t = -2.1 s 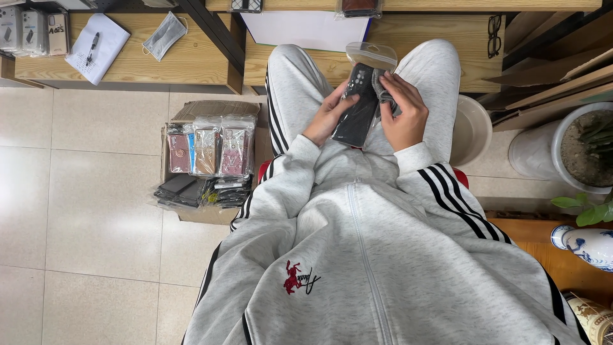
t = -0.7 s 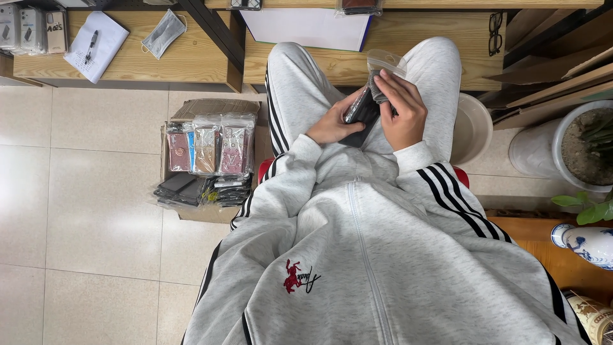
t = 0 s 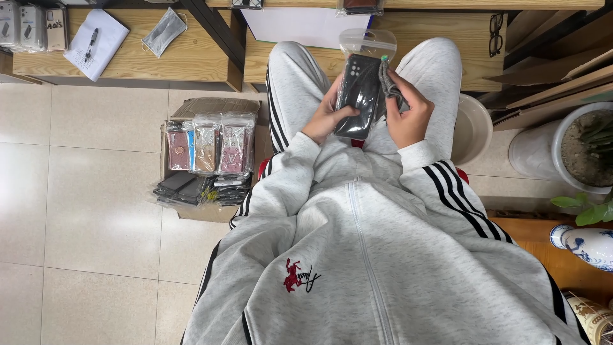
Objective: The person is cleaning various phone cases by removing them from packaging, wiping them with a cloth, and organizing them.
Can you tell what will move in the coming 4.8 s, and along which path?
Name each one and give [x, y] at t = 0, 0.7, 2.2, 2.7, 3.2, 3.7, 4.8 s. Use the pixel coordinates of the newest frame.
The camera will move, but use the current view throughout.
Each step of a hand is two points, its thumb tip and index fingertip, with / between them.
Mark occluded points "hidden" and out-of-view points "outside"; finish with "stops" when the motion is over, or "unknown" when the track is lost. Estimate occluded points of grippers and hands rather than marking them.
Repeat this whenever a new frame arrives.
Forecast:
black phone case in clear bag: [358, 96] [335, 83] [340, 71] [340, 69] [341, 69] [348, 74] [343, 77]
gray cleaning cloth: [388, 88] [365, 106] [373, 96] [355, 112] [357, 102] [377, 94] [379, 106]
left hand: [361, 114]/[353, 67] [339, 99]/[325, 62] [331, 75]/[327, 56] [331, 78]/[324, 59] [332, 77]/[326, 56] [339, 80]/[336, 60] [331, 80]/[336, 71]
right hand: [391, 88]/[388, 71] [368, 106]/[359, 94] [380, 99]/[368, 84] [363, 116]/[340, 106] [373, 110]/[349, 97] [385, 95]/[374, 80] [383, 96]/[370, 84]

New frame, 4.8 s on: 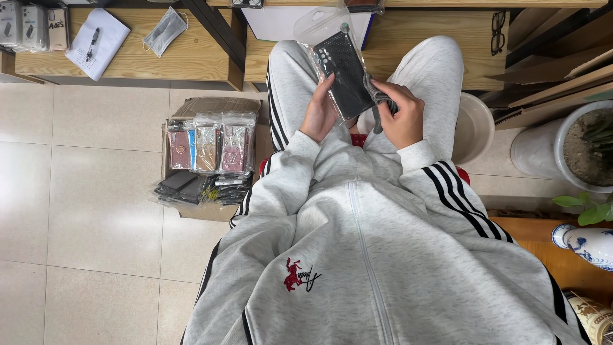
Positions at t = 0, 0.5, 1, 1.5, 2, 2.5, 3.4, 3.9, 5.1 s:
black phone case in clear bag: [344, 75] [331, 74] [345, 78] [354, 84] [305, 43] outside outside outside outside
gray cleaning cloth: [379, 103] [363, 108] [352, 125] [365, 108] [378, 103] [376, 103] [378, 99] [379, 100] [406, 85]
brown phone case in clear bag: [363, 4] [363, 4] [363, 4] [363, 4] [363, 4] [363, 4] [363, 4] outside [369, 3]
left hand: [331, 78]/[337, 69] [314, 69]/[348, 60] [327, 78]/[349, 68] [334, 80]/[346, 78] [300, 48]/[293, 38] outside outside outside [361, 45]/[351, 54]
right hand: [383, 94]/[371, 81] [369, 110]/[354, 98] [356, 126]/[342, 120] [369, 108]/[357, 97] [380, 99]/[373, 86] [381, 102]/[372, 88] [381, 100]/[370, 83] [381, 101]/[371, 84] [430, 72]/[422, 65]

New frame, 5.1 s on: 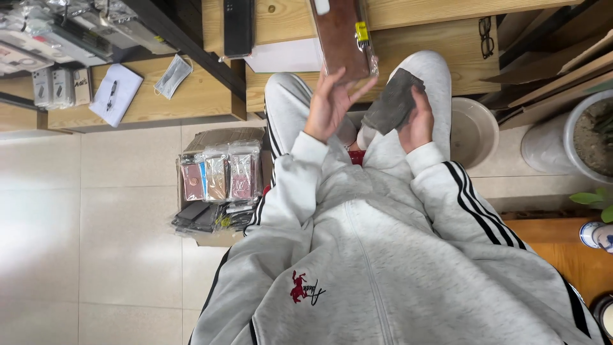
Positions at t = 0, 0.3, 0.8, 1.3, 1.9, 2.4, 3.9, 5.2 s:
gray cleaning cloth: [393, 101] [404, 95] [399, 94] [393, 90] [376, 92] [360, 102] [349, 110] [371, 92]
brown phone case in clear bag: [343, 34] [331, 86] [347, 99] [362, 108] [357, 105] [350, 106] [356, 108] [354, 111]
left hand: [342, 71]/[334, 81] [341, 132]/[336, 92] [343, 125]/[336, 90] [352, 134]/[352, 100] [349, 132]/[350, 99] [330, 109]/[362, 113] [335, 112]/[363, 114] [334, 111]/[365, 113]
right hand: [413, 87]/[406, 80] [406, 91]/[411, 82] [406, 89]/[405, 77] [396, 95]/[394, 75] [381, 105]/[379, 77] [362, 115]/[357, 89] [359, 122]/[346, 97] [376, 106]/[375, 78]

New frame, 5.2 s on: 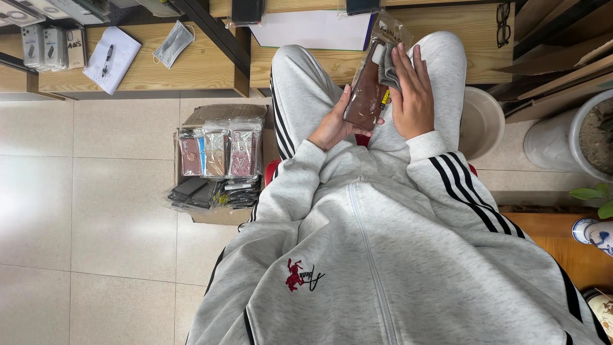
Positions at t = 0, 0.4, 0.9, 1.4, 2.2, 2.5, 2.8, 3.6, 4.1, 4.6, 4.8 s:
gray cleaning cloth: [389, 67] [370, 81] [353, 105] [345, 110] [349, 108] [356, 102] [370, 90] [393, 73] [400, 67] [384, 75] [377, 81]
brown phone case in clear bag: [371, 85] [357, 73] [345, 68] [349, 68] [368, 76] [373, 79] [373, 91] [374, 96] [370, 92] [361, 82] [358, 81]
left hand: [348, 86]/[379, 91] [332, 80]/[360, 77] [321, 76]/[348, 73] [326, 81]/[345, 71] [331, 77]/[366, 79] [336, 88]/[345, 82] [342, 87]/[366, 89] [339, 89]/[343, 88] [331, 83]/[374, 82] [329, 80]/[366, 79] [340, 85]/[363, 83]
right hand: [392, 84]/[395, 52] [378, 98]/[371, 66] [357, 116]/[342, 93] [351, 126]/[332, 103] [355, 119]/[337, 99] [369, 105]/[348, 86] [386, 95]/[368, 71] [411, 90]/[397, 55] [420, 90]/[408, 51] [403, 91]/[389, 60] [393, 95]/[378, 66]

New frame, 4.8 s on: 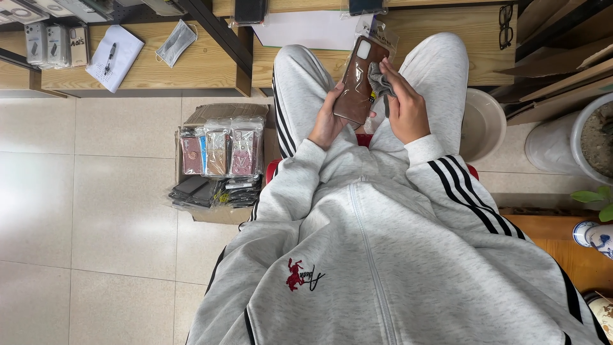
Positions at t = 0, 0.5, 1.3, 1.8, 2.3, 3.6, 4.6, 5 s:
gray cleaning cloth: [379, 80] [363, 98] [371, 98] [373, 85] [369, 90] [361, 98] [396, 76] [397, 72]
brown phone case in clear bag: [360, 80] [348, 73] [360, 70] [346, 67] [351, 72] [343, 71] [374, 88] [376, 89]
left hand: [342, 84]/[365, 82] [331, 76]/[345, 74] [358, 89]/[345, 66] [350, 83]/[344, 70] [344, 81]/[348, 79] [326, 79]/[331, 74] [356, 90]/[369, 88] [362, 95]/[375, 88]
right hand: [395, 94]/[381, 65] [373, 102]/[359, 84] [386, 98]/[369, 78] [386, 93]/[372, 72] [383, 99]/[363, 79] [378, 105]/[354, 89] [410, 90]/[400, 58] [410, 88]/[401, 58]

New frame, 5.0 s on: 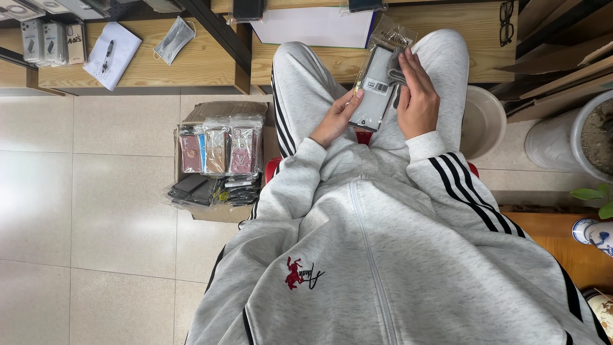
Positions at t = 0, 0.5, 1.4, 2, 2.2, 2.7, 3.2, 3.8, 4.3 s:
gray cleaning cloth: [397, 69] [390, 75] [375, 84] [362, 106] [365, 99] [389, 70] [376, 87] [360, 104] [353, 108]
brown phone case in clear bag: [376, 86] [380, 92] [371, 89] [363, 79] [366, 82] [377, 98] [368, 85] [359, 75] [349, 68]
left hand: [362, 92]/[374, 86] [368, 100]/[379, 91] [347, 82]/[353, 89] [331, 78]/[341, 73] [333, 84]/[336, 80] [352, 90]/[359, 92] [338, 83]/[345, 83] [325, 77]/[349, 73] [339, 79]/[342, 63]
right hand: [411, 86]/[401, 56] [405, 87]/[393, 59] [383, 93]/[363, 76] [364, 110]/[339, 104] [367, 103]/[345, 94] [404, 85]/[393, 58] [374, 99]/[353, 81] [365, 113]/[339, 99] [368, 109]/[345, 95]

